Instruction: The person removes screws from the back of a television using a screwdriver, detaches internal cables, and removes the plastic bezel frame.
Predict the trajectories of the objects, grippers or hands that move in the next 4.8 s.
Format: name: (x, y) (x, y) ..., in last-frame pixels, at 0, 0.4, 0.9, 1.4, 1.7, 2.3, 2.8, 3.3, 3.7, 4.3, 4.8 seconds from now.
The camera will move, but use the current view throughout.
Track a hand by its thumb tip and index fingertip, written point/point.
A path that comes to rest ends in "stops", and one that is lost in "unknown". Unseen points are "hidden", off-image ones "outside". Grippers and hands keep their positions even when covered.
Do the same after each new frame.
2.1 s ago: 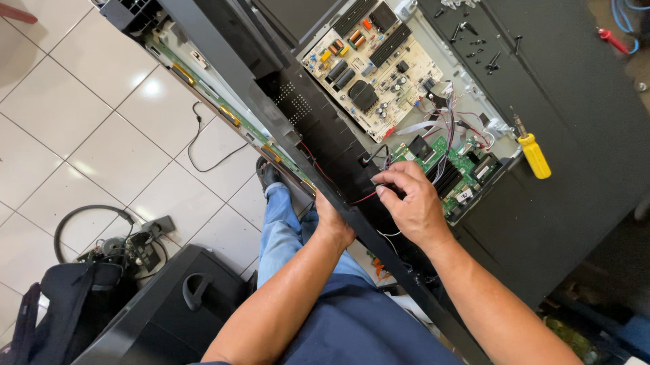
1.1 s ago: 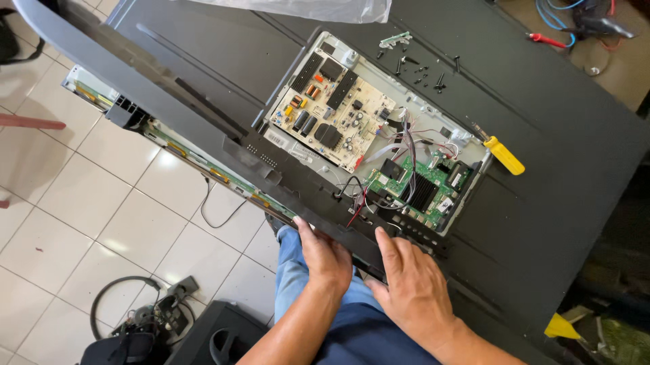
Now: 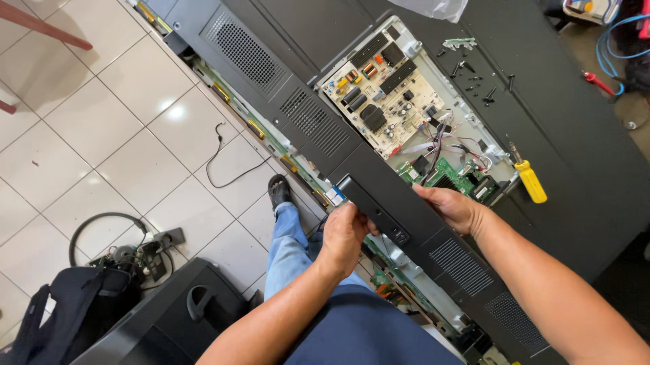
long black plastic TV cover: (380, 201) (378, 196) (386, 196) (384, 198) (380, 201) (394, 188) (423, 175) (421, 168) (388, 192) (372, 201) (382, 194)
left hand: (360, 206)/(374, 214) (355, 202)/(365, 211) (364, 204)/(376, 212) (374, 205)/(373, 213) (368, 207)/(370, 215) (369, 222)/(365, 211) (454, 199)/(451, 170) (443, 203)/(427, 187) (387, 191)/(371, 199) (366, 203)/(351, 213) (369, 197)/(363, 210)
right hand: (414, 187)/(398, 203) (405, 187)/(399, 204) (394, 240)/(409, 187) (392, 241)/(412, 188) (390, 240)/(411, 187) (398, 237)/(425, 182) (461, 212)/(471, 199) (466, 200)/(462, 194) (473, 177)/(473, 178) (500, 83)/(500, 84) (467, 81)/(463, 80)

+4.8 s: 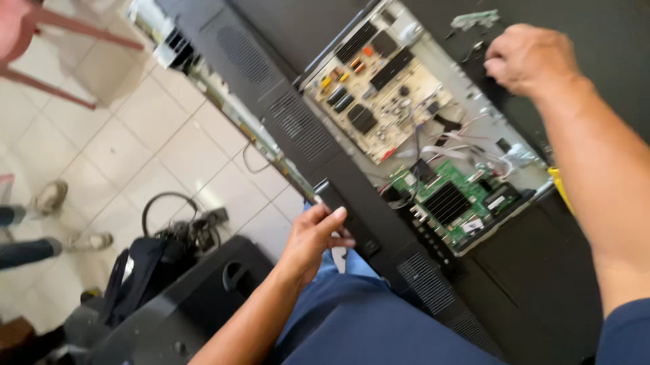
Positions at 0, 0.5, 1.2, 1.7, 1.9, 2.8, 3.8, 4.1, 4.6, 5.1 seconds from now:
long black plastic TV cover: (355, 211) (346, 214) (348, 216) (346, 219) (346, 219) (344, 222) (352, 215) (352, 215) (353, 216) (344, 223)
small black screw: hidden hidden hidden hidden hidden (445, 138) (333, 234) (331, 235) (330, 235) hidden
left hand: (340, 215)/(334, 228) (337, 220)/(327, 225) (327, 218)/(325, 229) (327, 219)/(329, 228) (329, 218)/(330, 226) (328, 219)/(328, 229) (334, 214)/(342, 213) (336, 213)/(343, 214) (336, 214)/(343, 214) (335, 221)/(332, 229)
right hand: (485, 68)/(484, 66) (516, 60)/(514, 56) (491, 65)/(494, 64) (511, 60)/(510, 57) (503, 67)/(503, 63) (451, 109)/(450, 106) (338, 236)/(334, 233) (335, 236)/(331, 234) (344, 237)/(338, 233) (564, 188)/(569, 179)

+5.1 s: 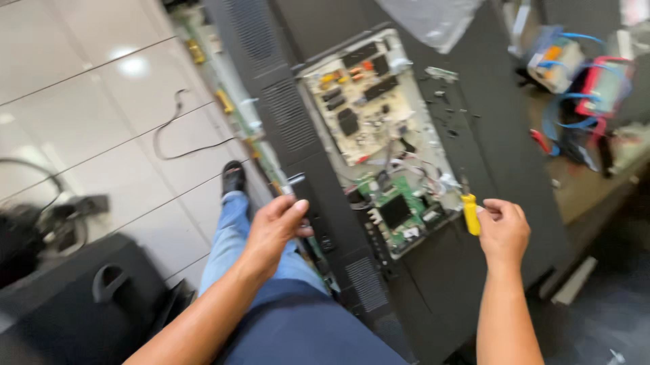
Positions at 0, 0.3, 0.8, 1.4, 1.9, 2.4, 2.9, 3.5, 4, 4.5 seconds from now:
yellow-handled screwdriver: (469, 208) (476, 208) (472, 224) (361, 234) (353, 235) (336, 238) (335, 237) (344, 229) (328, 233) (327, 237)
right hand: (479, 209)/(483, 203) (468, 226)/(479, 218) (487, 225)/(498, 210) (368, 252)/(383, 223) (357, 245)/(368, 222) (333, 255)/(349, 239) (348, 253)/(340, 240) (354, 241)/(357, 224) (332, 251)/(339, 229) (324, 255)/(345, 242)

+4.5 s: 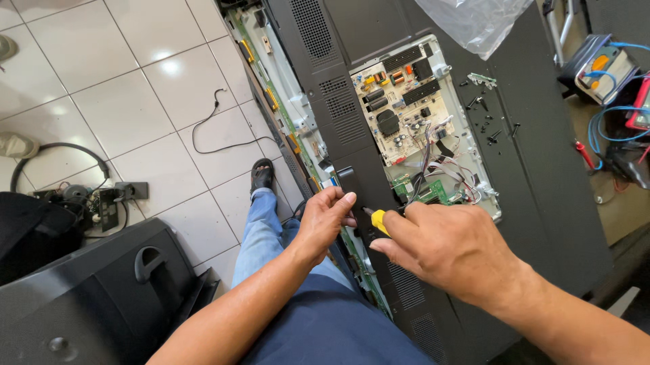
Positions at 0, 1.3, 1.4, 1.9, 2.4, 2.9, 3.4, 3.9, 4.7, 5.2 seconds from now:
long black plastic TV cover: (368, 203) (367, 203) (366, 201) (366, 205) (366, 205) (370, 204) (373, 200) (368, 201) (366, 212) (341, 193)
yellow-handled screwdriver: (384, 221) (391, 225) (385, 219) (389, 226) (390, 221) (497, 190) (516, 201) (517, 210) stops
left hand: (353, 196)/(350, 205) (354, 195)/(350, 205) (353, 195)/(349, 205) (353, 196)/(347, 206) (351, 195)/(346, 207) (353, 198)/(347, 210) (354, 193)/(352, 198) (360, 196)/(355, 190) (342, 209)/(345, 195) (308, 151)/(297, 142)
right hand: (376, 240)/(397, 229) (394, 244)/(388, 234) (380, 246)/(397, 227) (386, 243)/(390, 236) (389, 240)/(390, 218) (495, 213)/(502, 200) (516, 215)/(528, 220) (401, 264)/(404, 232) (388, 274)/(402, 224) (364, 277)/(405, 244)

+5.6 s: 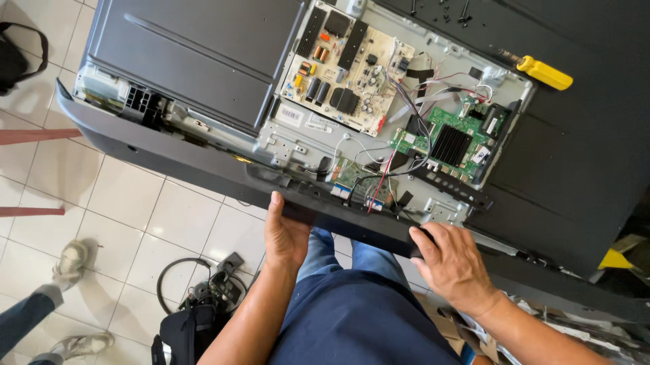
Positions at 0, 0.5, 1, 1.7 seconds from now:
long black plastic TV cover: (343, 216) (351, 217) (325, 218) (341, 217)
left hand: (278, 195)/(292, 184) (281, 199)/(291, 192) (257, 206)/(269, 195) (277, 198)/(279, 175)
right hand: (415, 260)/(416, 229) (424, 217)/(420, 205) (379, 204)/(374, 198) (598, 307)/(595, 314)

